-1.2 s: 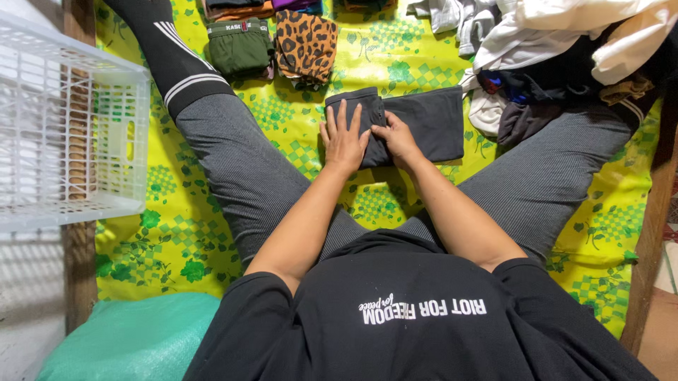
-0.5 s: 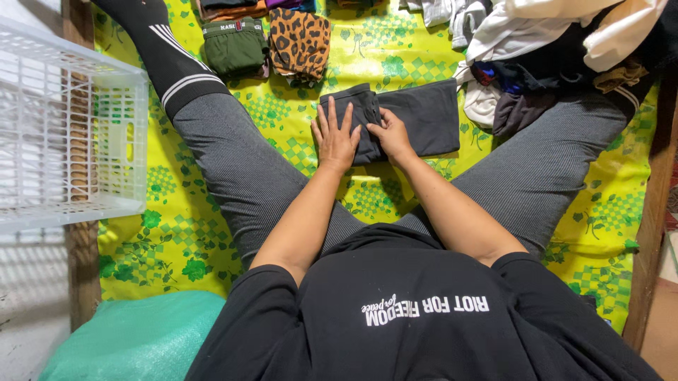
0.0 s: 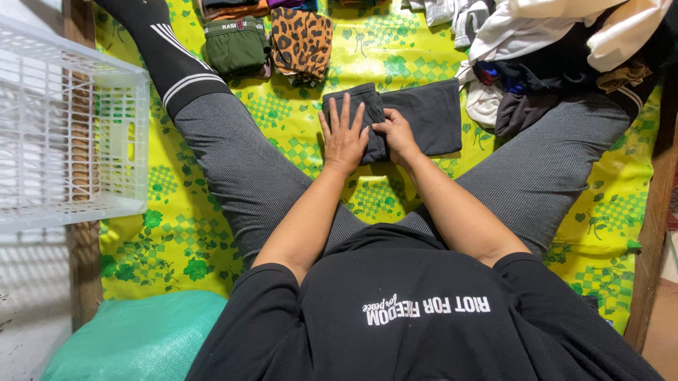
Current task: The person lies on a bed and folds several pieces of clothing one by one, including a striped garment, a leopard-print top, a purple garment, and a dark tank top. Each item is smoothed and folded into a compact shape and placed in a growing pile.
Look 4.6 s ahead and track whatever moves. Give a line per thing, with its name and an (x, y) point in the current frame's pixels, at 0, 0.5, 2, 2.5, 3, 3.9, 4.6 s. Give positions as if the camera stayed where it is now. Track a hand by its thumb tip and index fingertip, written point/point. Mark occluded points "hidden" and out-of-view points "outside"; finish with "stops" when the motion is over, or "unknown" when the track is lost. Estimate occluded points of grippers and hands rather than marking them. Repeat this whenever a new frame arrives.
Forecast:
dark gray garment: (392, 122) (392, 120) (363, 129) (382, 124) (391, 125) (374, 122) (379, 120)
left hand: (367, 131)/(361, 104) (372, 135)/(370, 107) (352, 114)/(356, 109) (374, 125)/(363, 104) (374, 137)/(374, 100) (327, 123)/(310, 104) (373, 129)/(356, 99)
right hand: (375, 125)/(375, 113) (377, 125)/(385, 107) (370, 123)/(382, 96) (418, 115)/(420, 95) (440, 126)/(455, 106) (428, 110)/(437, 88) (393, 123)/(402, 96)

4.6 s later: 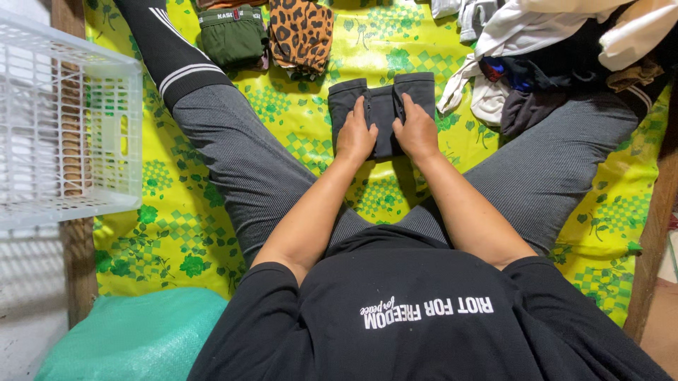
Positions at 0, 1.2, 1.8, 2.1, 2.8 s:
left hand: (375, 125)/(358, 94) (380, 129)/(364, 95) (373, 128)/(366, 100) (378, 126)/(372, 100) (383, 128)/(386, 105)
right hand: (396, 119)/(405, 92) (384, 124)/(402, 88) (393, 119)/(396, 97) (385, 120)/(388, 97) (397, 113)/(400, 96)

